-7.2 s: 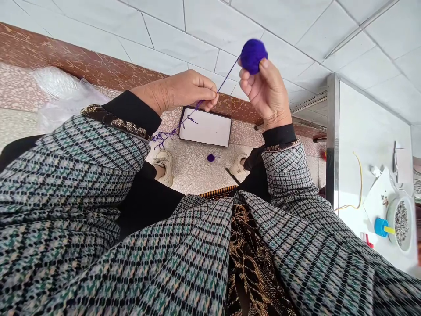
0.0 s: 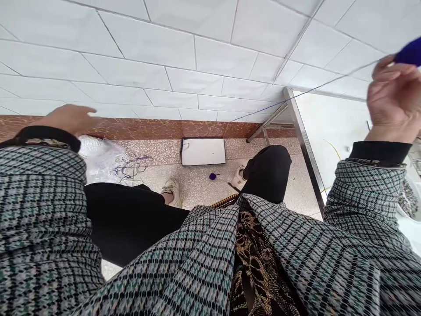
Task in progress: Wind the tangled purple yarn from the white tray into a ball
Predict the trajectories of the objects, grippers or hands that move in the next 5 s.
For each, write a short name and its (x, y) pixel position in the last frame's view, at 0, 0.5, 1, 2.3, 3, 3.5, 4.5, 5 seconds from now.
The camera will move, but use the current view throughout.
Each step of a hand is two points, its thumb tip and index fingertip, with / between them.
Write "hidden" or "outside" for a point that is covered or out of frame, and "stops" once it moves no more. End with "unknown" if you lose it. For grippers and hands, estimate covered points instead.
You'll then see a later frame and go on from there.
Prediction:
purple yarn ball: (410, 54) (252, 81) (221, 123) (212, 117) (214, 102) (233, 93) (210, 149) (300, 97)
tangled purple yarn strand: (134, 164) (201, 157) (186, 154) (192, 155) (185, 159) (181, 154) (174, 164) (174, 154)
left hand: (133, 105)/(108, 103) (223, 100)/(235, 80) (206, 117)/(197, 123) (203, 138)/(207, 137) (201, 127)/(204, 132) (195, 140)/(194, 145) (194, 145)/(187, 150) (177, 136)/(170, 142)
right hand: outside (251, 75)/(249, 75) (220, 121)/(212, 117) (213, 122)/(211, 115) (205, 97)/(213, 104) (222, 86)/(227, 97) (188, 140)/(197, 148) (294, 99)/(297, 100)

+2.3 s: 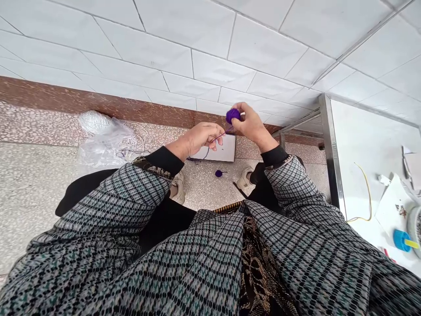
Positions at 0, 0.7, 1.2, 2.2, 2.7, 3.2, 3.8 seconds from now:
purple yarn ball: (233, 116) (239, 100) (262, 93) (225, 152) (336, 109) (411, 136) (219, 148)
tangled purple yarn strand: (205, 154) (197, 158) (194, 152) (186, 163) (186, 151) (165, 153) (194, 158)
left hand: (219, 138)/(223, 136) (220, 126)/(223, 131) (209, 138)/(209, 143) (209, 144)/(201, 150) (193, 132)/(185, 139) (176, 135)/(167, 139) (206, 141)/(202, 148)
right hand: (232, 121)/(232, 113) (230, 93)/(237, 101) (252, 82)/(253, 95) (205, 140)/(212, 148) (329, 110)/(332, 111) (325, 124)/(331, 126) (204, 137)/(207, 145)

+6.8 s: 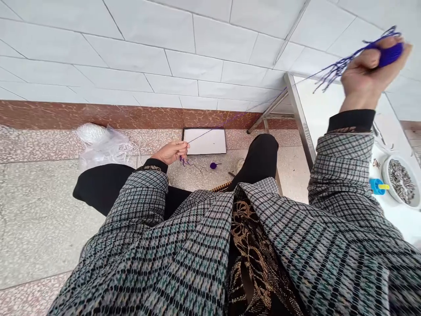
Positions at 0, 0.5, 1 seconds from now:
purple yarn ball: (389, 54) (323, 85) (282, 104)
tangled purple yarn strand: (187, 158) (200, 150) (210, 143)

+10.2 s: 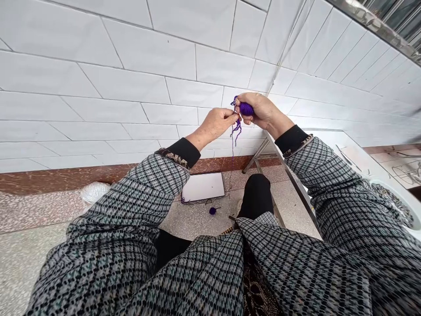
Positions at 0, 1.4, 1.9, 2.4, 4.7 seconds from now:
purple yarn ball: (246, 109) hidden hidden outside (246, 87)
tangled purple yarn strand: (236, 133) hidden hidden (204, 199) (212, 201)

